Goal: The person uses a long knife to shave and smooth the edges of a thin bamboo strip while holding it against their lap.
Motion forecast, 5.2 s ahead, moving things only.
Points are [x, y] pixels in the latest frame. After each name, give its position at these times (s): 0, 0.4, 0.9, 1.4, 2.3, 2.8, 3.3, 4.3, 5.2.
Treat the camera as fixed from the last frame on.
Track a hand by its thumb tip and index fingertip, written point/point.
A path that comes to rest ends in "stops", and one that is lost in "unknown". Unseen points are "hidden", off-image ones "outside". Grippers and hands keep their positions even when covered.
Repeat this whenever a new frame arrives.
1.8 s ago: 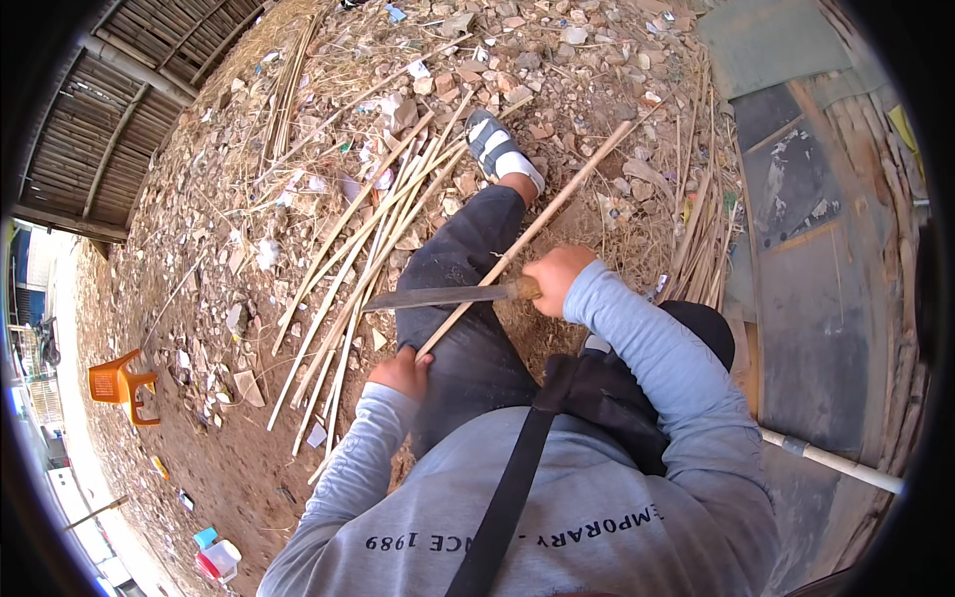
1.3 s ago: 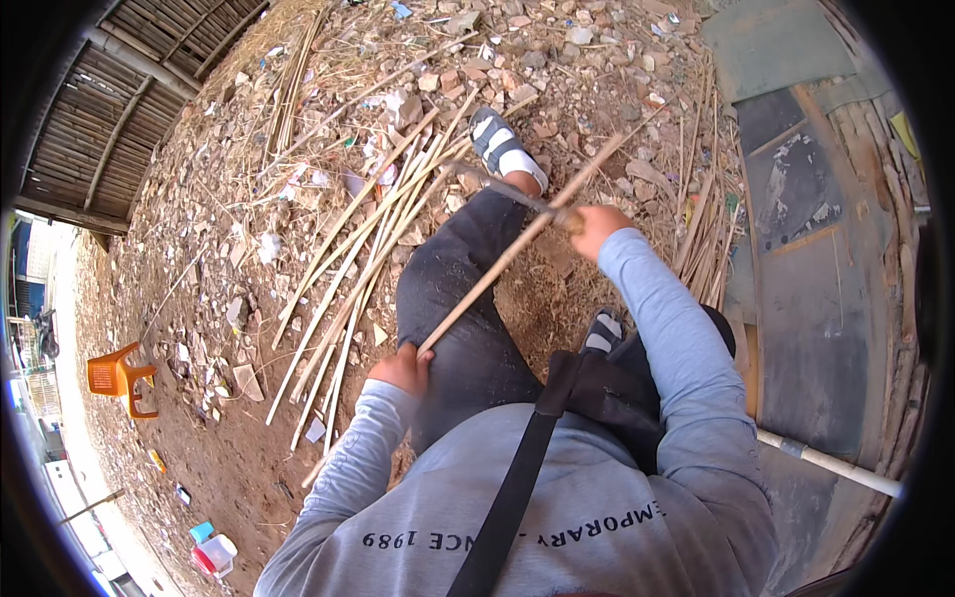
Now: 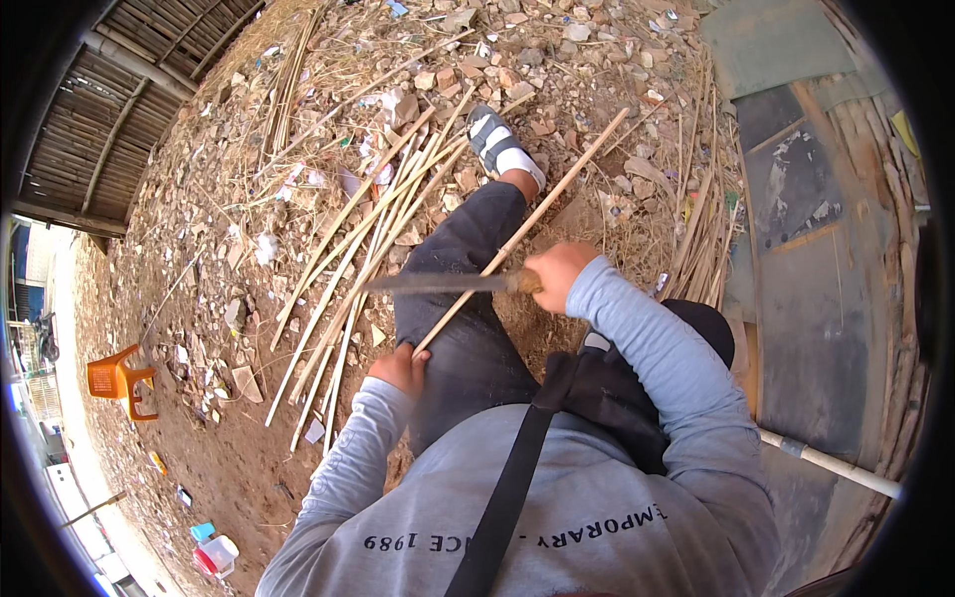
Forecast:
long knife with wooden handle: [455, 282] [450, 301] [472, 279] [516, 206] [478, 243] [490, 222] [469, 252] [486, 229] [464, 268]
right hand: [541, 289]/[544, 275] [537, 298]/[540, 285] [543, 281]/[547, 273] [572, 238]/[576, 232] [553, 271]/[553, 261] [562, 253]/[567, 245] [556, 264]/[556, 251] [562, 256]/[566, 247] [548, 278]/[550, 265]

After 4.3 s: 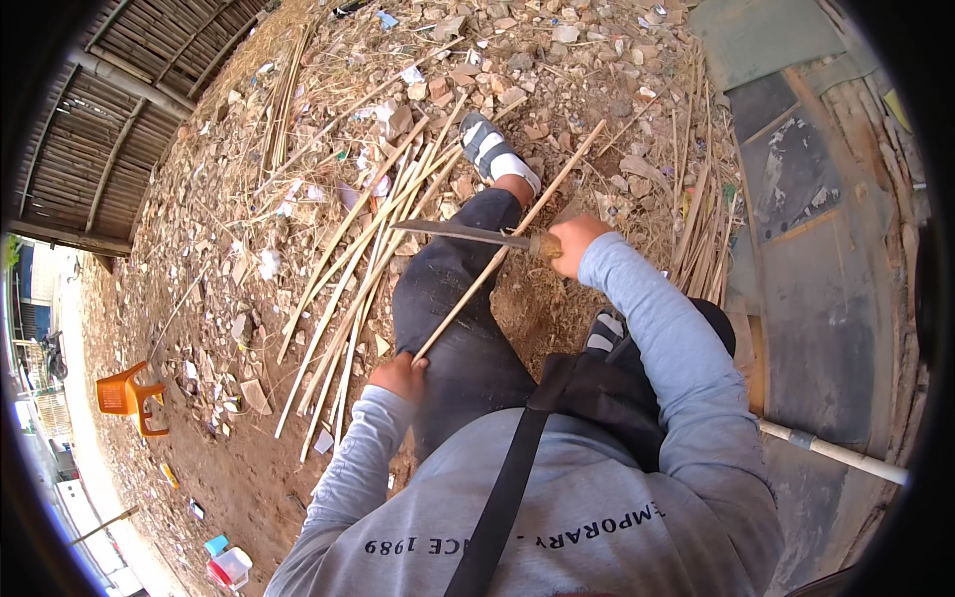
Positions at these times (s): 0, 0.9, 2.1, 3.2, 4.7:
long knife with wooden handle: [477, 234] [458, 274] [498, 206] [468, 250] [491, 226]
right hand: [554, 257]/[558, 248] [541, 279]/[543, 266] [569, 238]/[574, 230] [550, 262]/[547, 248] [565, 250]/[569, 239]

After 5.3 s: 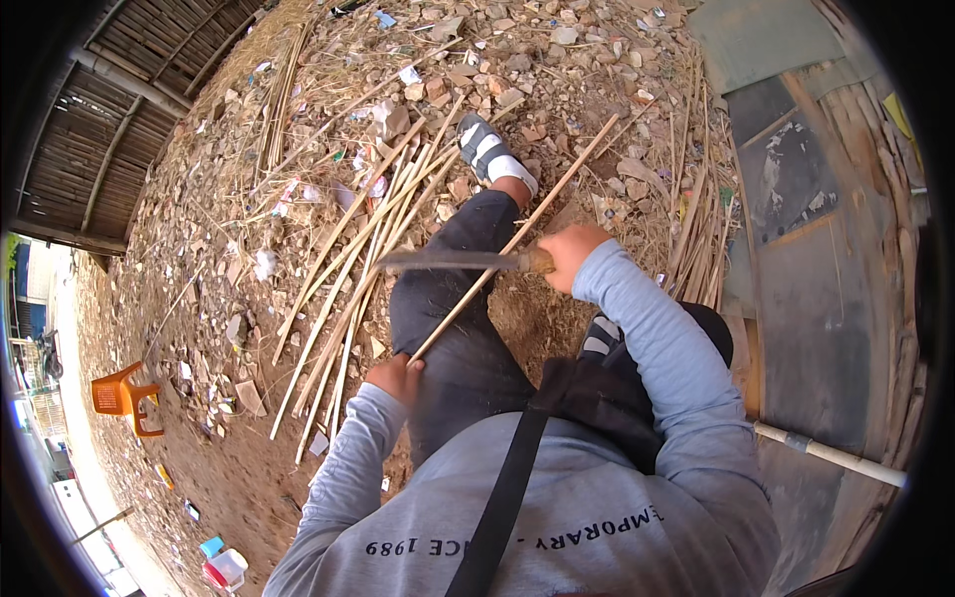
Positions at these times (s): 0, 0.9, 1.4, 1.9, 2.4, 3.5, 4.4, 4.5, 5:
long knife with wooden handle: [466, 260] [479, 252] [489, 227] [489, 212] [574, 164] [677, 113] [735, 151] [735, 151] [722, 153]
thin bamboo strip: [477, 285] [479, 291] [474, 286] [471, 283] [472, 285] [500, 267] [544, 294] [541, 297] [501, 314]
left hand: [418, 362]/[406, 372] [418, 359]/[406, 368] [420, 359]/[408, 369] [416, 359]/[404, 369] [417, 361]/[407, 368] [426, 356]/[416, 354] [445, 365]/[431, 345] [437, 359]/[423, 334] unknown
right hand: [552, 270]/[555, 258] [562, 260]/[563, 250] [562, 253]/[567, 242] [560, 243]/[565, 236] [586, 209]/[591, 196] [653, 213]/[658, 210] [685, 221]/[679, 202] stops

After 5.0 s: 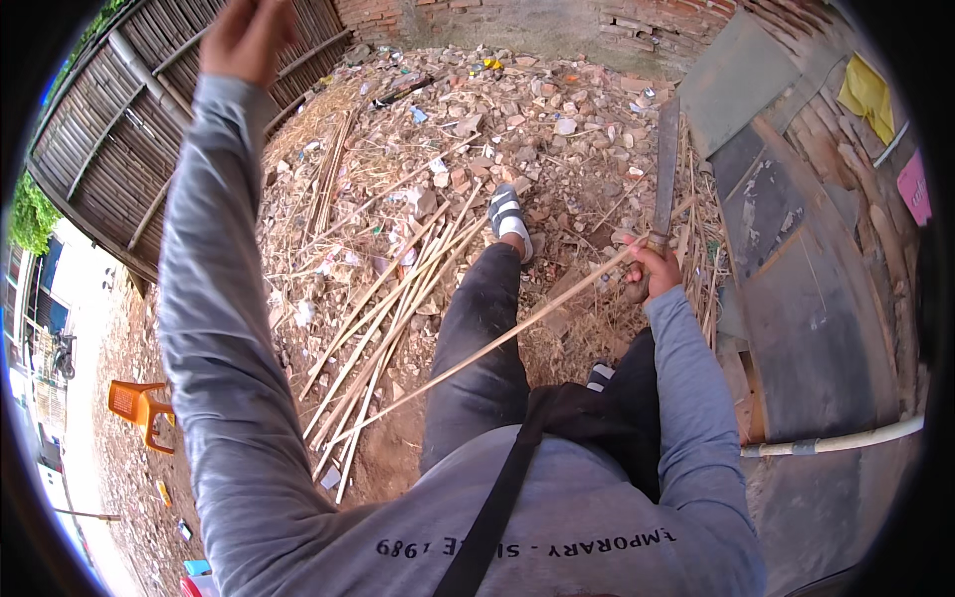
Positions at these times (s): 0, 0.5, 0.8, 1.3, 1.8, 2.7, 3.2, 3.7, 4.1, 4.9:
long knife with wooden handle: [664, 191] [657, 195] [664, 186] [664, 181] [607, 194] [545, 264] [506, 293] [554, 261] [538, 272] [540, 272]
left hand: [284, 0]/[290, 8] [119, 194]/[120, 180] [210, 313]/[202, 299] [263, 266]/[238, 217] [439, 382]/[424, 372] [434, 384]/[421, 397] [432, 387]/[419, 398] [434, 384]/[420, 395] [433, 384]/[420, 395] [436, 381]/[419, 386]
right hand: [637, 248]/[636, 243] [632, 253]/[634, 246] [643, 257]/[643, 247] [640, 256]/[643, 248] [612, 270]/[612, 255] [588, 297]/[589, 287] [574, 312]/[573, 299] [595, 299]/[599, 290] [586, 299]/[588, 292] [585, 307]/[586, 295]

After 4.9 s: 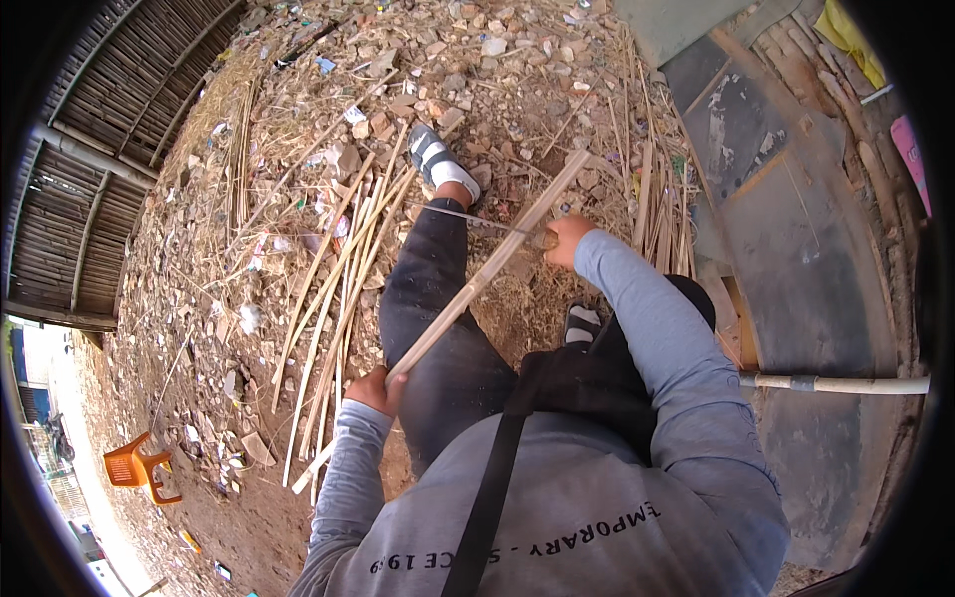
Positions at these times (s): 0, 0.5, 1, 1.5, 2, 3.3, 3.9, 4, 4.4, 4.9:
long knife with wooden handle: [489, 222] [474, 218] [449, 258] [459, 229] [480, 211] [505, 193] [454, 259] [485, 218] [501, 178] [504, 175]
right hand: [550, 255]/[548, 240] [550, 249]/[549, 234] [537, 257]/[538, 245] [541, 247]/[542, 232] [539, 245]/[552, 229] [552, 237]/[554, 226] [537, 257]/[537, 245] [541, 248]/[543, 237] [559, 231]/[561, 220] [564, 224]/[565, 216]

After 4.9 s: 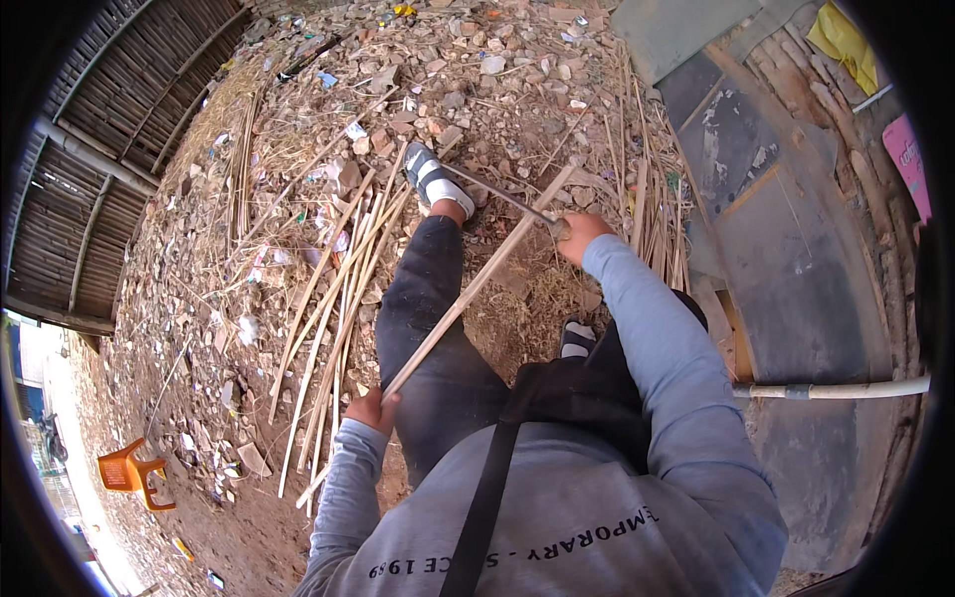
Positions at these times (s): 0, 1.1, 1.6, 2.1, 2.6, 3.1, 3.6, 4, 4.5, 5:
long knife with wooden handle: [501, 194] [525, 207] [519, 200] [478, 227] [469, 254] [510, 211] [523, 188] [517, 197] [518, 180] [475, 240]
right hand: [560, 243]/[561, 234] [579, 236]/[580, 228] [576, 237]/[575, 229] [549, 256]/[550, 244] [552, 255]/[553, 245] [555, 232]/[556, 227] [562, 236]/[564, 226] [558, 242]/[558, 226] [563, 228]/[563, 221] [551, 258]/[552, 248]

